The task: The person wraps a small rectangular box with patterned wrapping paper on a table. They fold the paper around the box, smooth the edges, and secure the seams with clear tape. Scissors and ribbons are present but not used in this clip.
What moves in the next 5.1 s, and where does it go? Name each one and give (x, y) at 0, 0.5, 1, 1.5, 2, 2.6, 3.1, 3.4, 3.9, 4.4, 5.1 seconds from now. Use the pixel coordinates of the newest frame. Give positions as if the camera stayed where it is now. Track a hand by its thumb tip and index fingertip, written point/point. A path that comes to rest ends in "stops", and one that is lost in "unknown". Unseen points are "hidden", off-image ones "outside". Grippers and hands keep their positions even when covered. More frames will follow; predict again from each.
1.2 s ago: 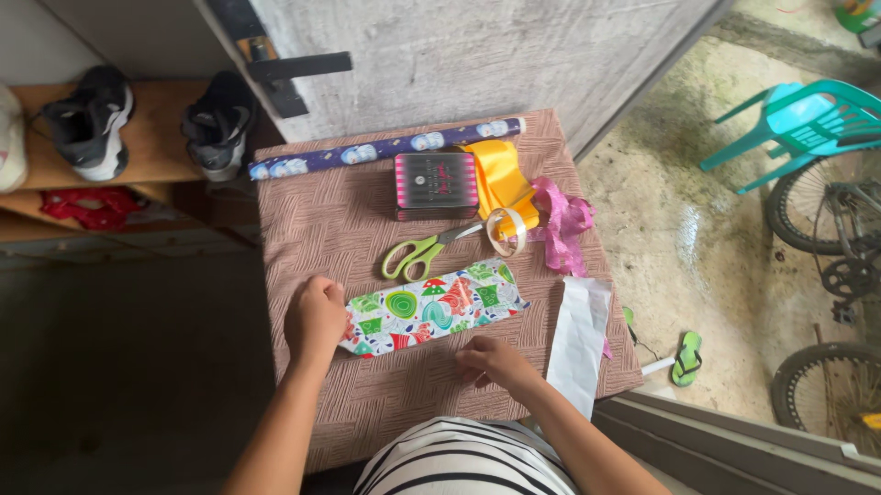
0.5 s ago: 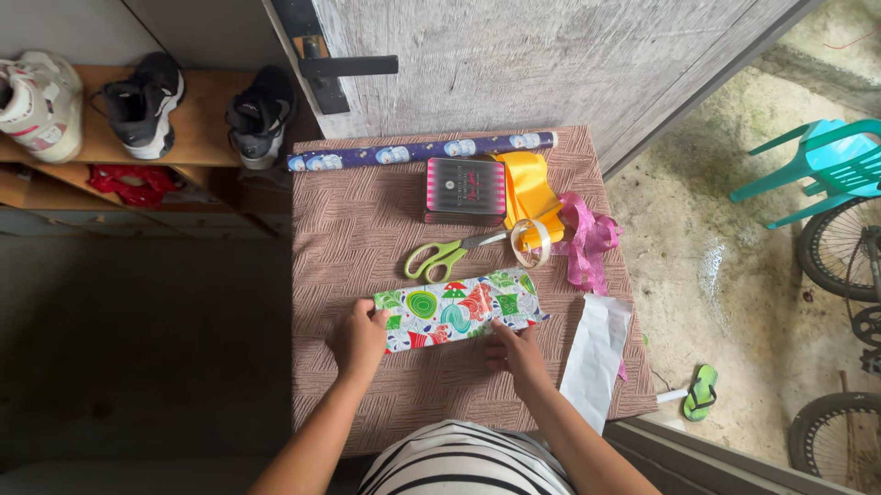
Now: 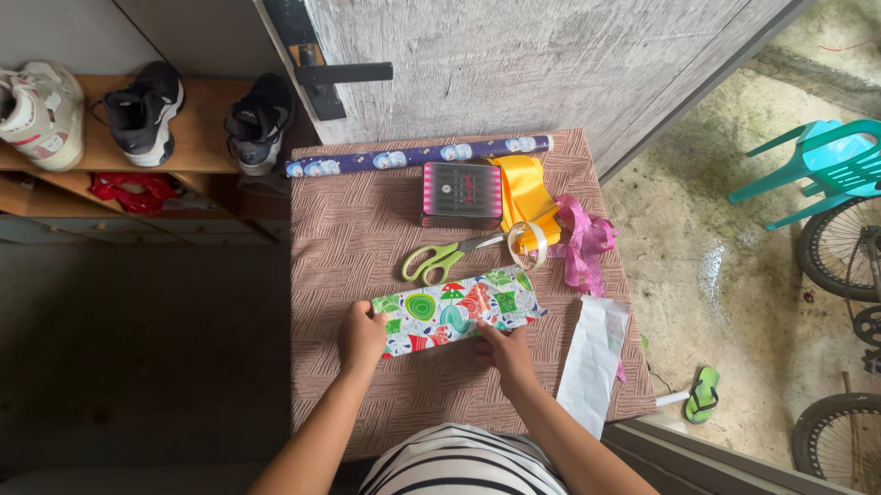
box wrapped in colorful patterned paper: (456, 311) (466, 299) (459, 301) (455, 319) (462, 329) (449, 337) (451, 338) (452, 328) (462, 321) (463, 321) (459, 313)
left hand: (385, 314)/(373, 311) (409, 330)/(398, 309) (405, 321)/(407, 295) (435, 308)/(443, 274) (429, 295)/(437, 286) (415, 299)/(438, 257) (364, 315)/(371, 300) (424, 375)/(415, 328) (414, 336)/(428, 320) (429, 340)/(438, 320) (435, 334)/(444, 318)
right hand: (482, 326)/(496, 320) (487, 313)/(505, 298) (474, 335)/(500, 288) (487, 343)/(489, 301) (506, 315)/(518, 322) (469, 367)/(469, 286) (458, 377)/(459, 299) (454, 361)/(458, 287) (466, 365)/(462, 303) (471, 363)/(468, 277) (460, 294)/(472, 294)

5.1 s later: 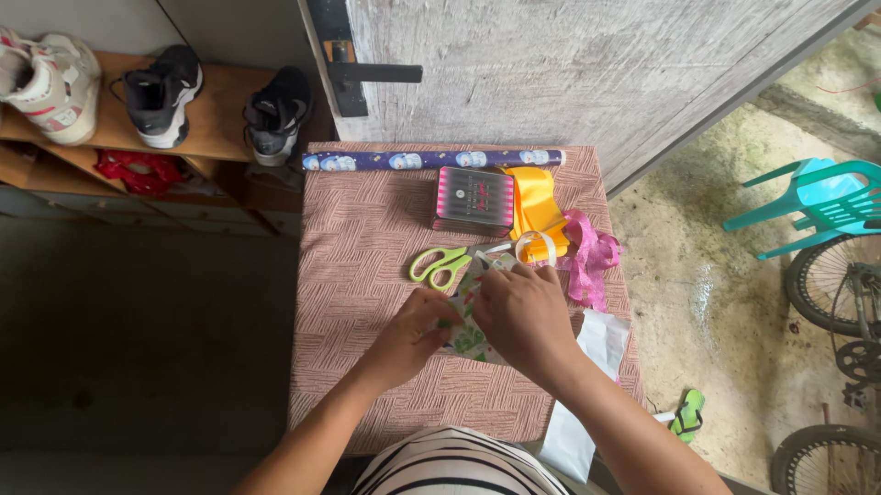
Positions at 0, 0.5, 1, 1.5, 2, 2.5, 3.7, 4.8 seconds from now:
box wrapped in colorful patterned paper: (476, 316) (478, 324) (482, 325) (489, 325) (493, 322) (497, 325) (502, 328) (504, 324)
left hand: (449, 335)/(459, 320) (446, 337)/(443, 293) (450, 338)/(454, 302) (447, 338)/(468, 320) (464, 346)/(480, 319) (466, 339)/(480, 320) (484, 376)/(506, 348) (484, 368)/(507, 348)
right hand: (480, 297)/(491, 297) (491, 322)/(463, 301) (499, 315)/(480, 301) (548, 321)/(542, 308) (524, 381)/(527, 344) (524, 380)/(528, 359) (537, 364)/(543, 342) (543, 359)/(538, 342)

